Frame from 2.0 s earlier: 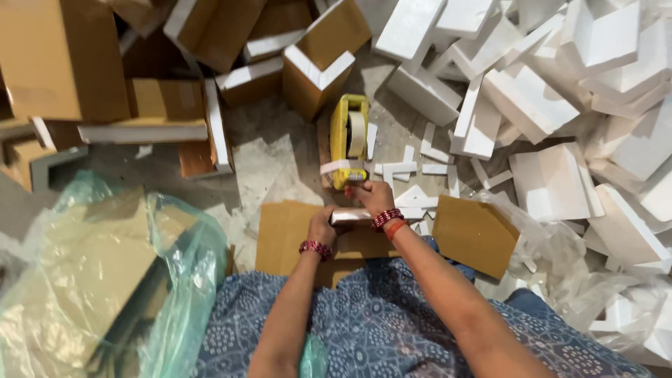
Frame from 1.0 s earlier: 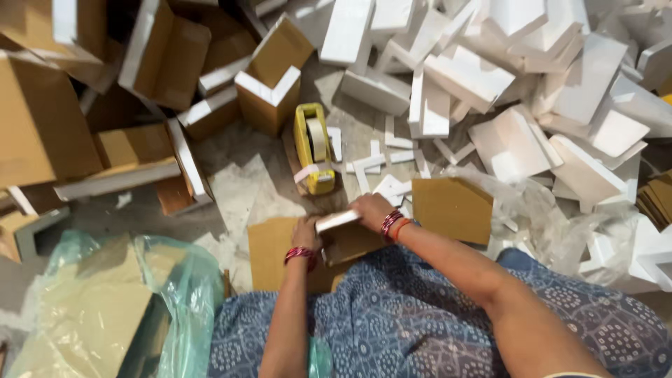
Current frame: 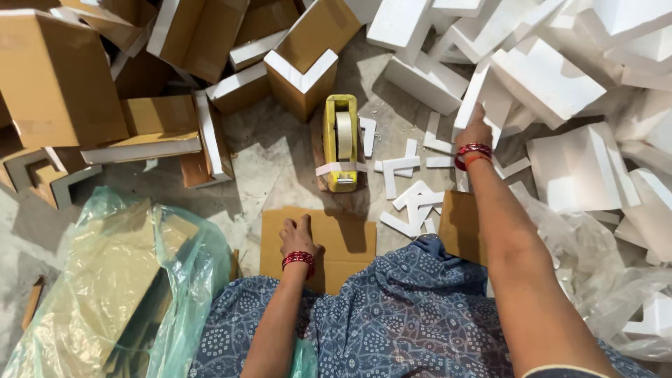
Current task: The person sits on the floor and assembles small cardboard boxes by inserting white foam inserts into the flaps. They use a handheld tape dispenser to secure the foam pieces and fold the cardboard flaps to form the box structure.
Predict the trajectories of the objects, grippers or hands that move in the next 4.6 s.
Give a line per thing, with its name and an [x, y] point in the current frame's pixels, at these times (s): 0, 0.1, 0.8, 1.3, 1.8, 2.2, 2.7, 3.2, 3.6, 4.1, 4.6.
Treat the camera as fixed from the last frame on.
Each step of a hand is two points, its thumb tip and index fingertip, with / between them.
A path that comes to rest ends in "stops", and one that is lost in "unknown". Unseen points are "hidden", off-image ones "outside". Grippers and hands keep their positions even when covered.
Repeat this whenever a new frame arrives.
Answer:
white L-shaped foam insert: [483, 100] [483, 101] [474, 98] [463, 156] [371, 294] [373, 262] [329, 260] [332, 241] [343, 239] [345, 235] [355, 224]
large creased cardboard sheet: [323, 247] [323, 247] [320, 233] [330, 251] [328, 238] [325, 226] [325, 221] [327, 271] [329, 272] [331, 269] hidden
small folded cardboard sheet: [460, 226] [460, 226] [460, 226] [460, 226] [460, 226] [460, 226] [460, 226] [460, 226] [477, 225] [477, 227] [337, 270]
left hand: [320, 249]/[307, 217] [319, 244]/[308, 212] [284, 211]/[281, 198] [290, 227]/[290, 215] [295, 218]/[294, 206] [298, 214]/[298, 204] [297, 212]/[298, 204] [315, 237]/[315, 215] [313, 232]/[315, 217] [315, 231]/[316, 219] [336, 235]/[332, 218]
right hand: [463, 130]/[477, 106] [467, 135]/[472, 114] [442, 139]/[457, 113] [482, 204]/[477, 201] [382, 268]/[380, 233] [388, 268]/[383, 236] [360, 248]/[345, 239] [338, 228]/[332, 210] [478, 235]/[481, 199] [487, 230]/[493, 208] [345, 246]/[344, 243]

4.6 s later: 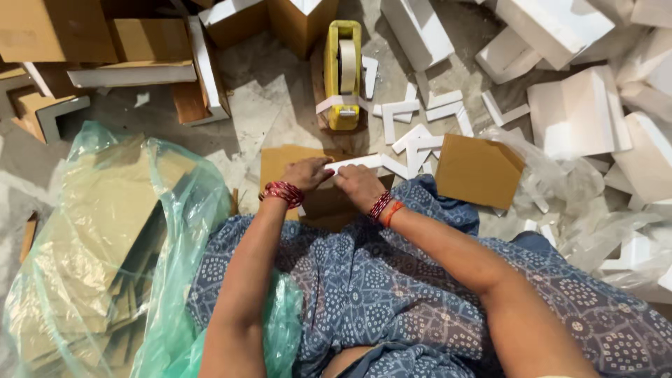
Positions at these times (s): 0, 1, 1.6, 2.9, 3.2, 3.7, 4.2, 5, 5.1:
white L-shaped foam insert: [352, 165] [341, 170] [338, 167] [331, 154] [338, 157] [324, 161] [339, 169] [349, 153] [366, 160]
small folded cardboard sheet: [334, 202] [344, 194] [340, 189] [323, 179] [334, 181] [329, 181] [337, 190] [348, 179] [356, 188]
left hand: [332, 175]/[329, 160] [317, 172]/[317, 165] [319, 167]/[321, 158] [329, 164]/[330, 148] [327, 167]/[333, 150] [328, 166]/[336, 151] [336, 167]/[342, 156] [324, 166]/[322, 151] [337, 172]/[334, 151]
right hand: [342, 185]/[340, 182] [373, 180]/[377, 159] [367, 163]/[350, 150] [358, 172]/[360, 172] [363, 169]/[370, 164] [352, 128]/[351, 132] [360, 160]/[366, 157] [359, 109]/[364, 102] [349, 101]/[354, 104]

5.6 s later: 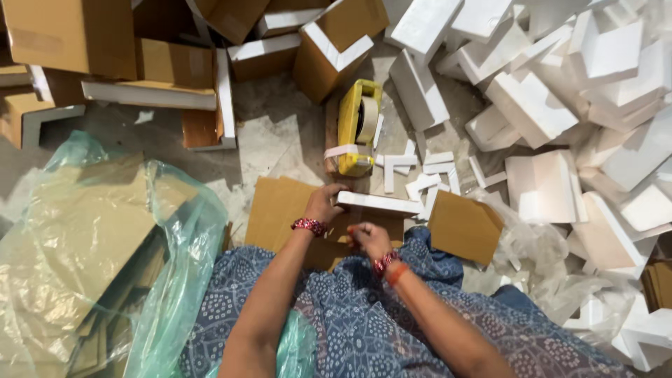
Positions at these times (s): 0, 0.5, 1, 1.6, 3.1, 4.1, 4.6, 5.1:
white L-shaped foam insert: [378, 204] [377, 214] [367, 212] [366, 207] [337, 202] [337, 205] [337, 211] [332, 200]
small folded cardboard sheet: [378, 224] [382, 233] [365, 237] [367, 232] [337, 228] [340, 230] [338, 235] [331, 231]
left hand: [344, 209]/[344, 190] [348, 218]/[345, 200] [340, 212]/[340, 209] [335, 208]/[339, 196] [330, 205]/[341, 197] [330, 213]/[342, 196] [336, 209]/[345, 203] [301, 201]/[307, 196]
right hand: [354, 230]/[351, 231] [348, 231]/[346, 231] [356, 188]/[355, 189] [354, 195]/[357, 189] [376, 218]/[372, 219] [356, 180]/[353, 179] [359, 208]/[361, 206] [367, 216]/[366, 197]

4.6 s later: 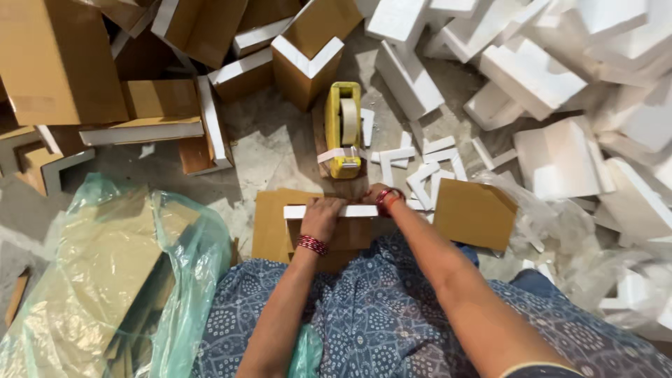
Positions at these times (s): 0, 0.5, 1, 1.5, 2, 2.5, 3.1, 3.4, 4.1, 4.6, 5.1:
white L-shaped foam insert: [341, 211] [333, 201] [364, 208] [384, 208] [379, 213] [368, 214] [367, 212] [371, 206] hidden hidden hidden
white L-shaped foam insert: [408, 80] [408, 80] [408, 80] [408, 80] [408, 80] [408, 80] [408, 80] [408, 80] [408, 80] [412, 126] [422, 216]
small folded cardboard sheet: [344, 234] [336, 232] [358, 233] [391, 229] [389, 233] [368, 239] [367, 236] [368, 230] hidden hidden hidden
left hand: [336, 210]/[344, 203] [301, 207]/[306, 200] [330, 212]/[329, 196] [344, 211]/[350, 194] [350, 216]/[345, 201] [348, 221]/[344, 208] [340, 215]/[343, 202] [352, 215]/[341, 202] [328, 238]/[309, 190] [326, 241]/[312, 191] [319, 227]/[303, 196]
right hand: [366, 204]/[368, 202] [371, 212]/[367, 194] [350, 148]/[358, 153] [358, 227]/[355, 225] [353, 230]/[348, 227] [351, 181]/[350, 185] [365, 200]/[372, 201] [377, 216]/[379, 199] [390, 84]/[396, 46] [445, 156]/[450, 156] [426, 195]/[437, 170]

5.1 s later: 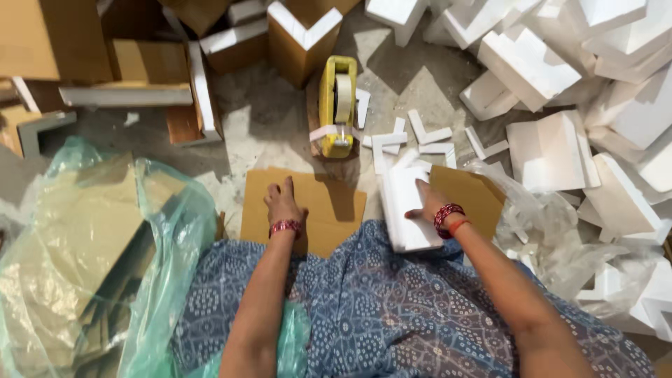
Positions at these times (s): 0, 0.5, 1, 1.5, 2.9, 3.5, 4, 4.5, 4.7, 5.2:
white L-shaped foam insert: [410, 205] [401, 172] [315, 222] [301, 216] [332, 204] [323, 203] [319, 195] [318, 196] [321, 198] [324, 192]
large creased cardboard sheet: [312, 210] [324, 211] [312, 181] [304, 180] [320, 233] [314, 239] hidden hidden hidden hidden
small folded cardboard sheet: [470, 200] [470, 200] [470, 200] [470, 200] [459, 198] [382, 225] [320, 219] [322, 221] [322, 229] [329, 217]
left hand: [305, 212]/[290, 180] [308, 195]/[293, 195] [284, 183]/[277, 170] [271, 162]/[279, 172] [305, 197]/[306, 179] [311, 197]/[313, 178] [314, 203]/[322, 184] [303, 197]/[302, 191] [302, 193]/[303, 188] [306, 195]/[307, 184]
right hand: [415, 184]/[427, 159] [424, 175]/[435, 151] [332, 217]/[320, 200] [324, 205]/[312, 185] [453, 211]/[461, 177] [394, 218]/[392, 199] [323, 207]/[321, 192] [325, 201]/[324, 197] [324, 199]/[318, 192] [352, 189]/[346, 184]

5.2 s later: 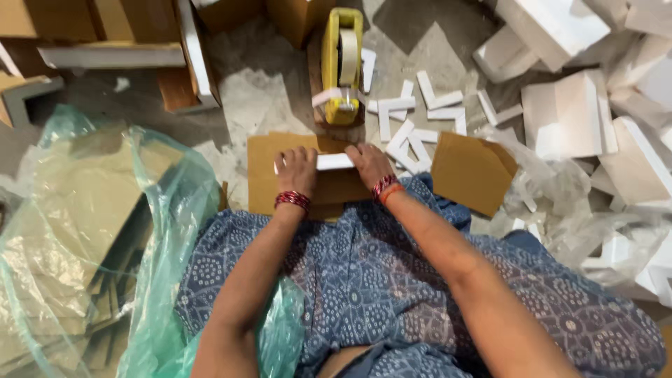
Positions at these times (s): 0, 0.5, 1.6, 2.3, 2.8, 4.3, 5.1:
white L-shaped foam insert: [329, 162] [316, 165] [312, 157] [314, 161] [309, 159] [367, 151] [378, 159]
small folded cardboard sheet: [334, 187] [327, 187] [324, 181] [326, 186] [325, 181] [359, 178] [380, 180]
left hand: [310, 167]/[311, 155] [328, 164]/[330, 156] [326, 163]/[333, 148] [329, 166]/[332, 151] [324, 166]/[332, 147] [331, 163]/[331, 146] [347, 175]/[337, 152]
right hand: [358, 160]/[351, 155] [345, 187]/[364, 145] [351, 96]/[358, 107] [353, 172]/[361, 166] [351, 126]/[348, 126] [341, 98]/[352, 103] [350, 180]/[348, 178]

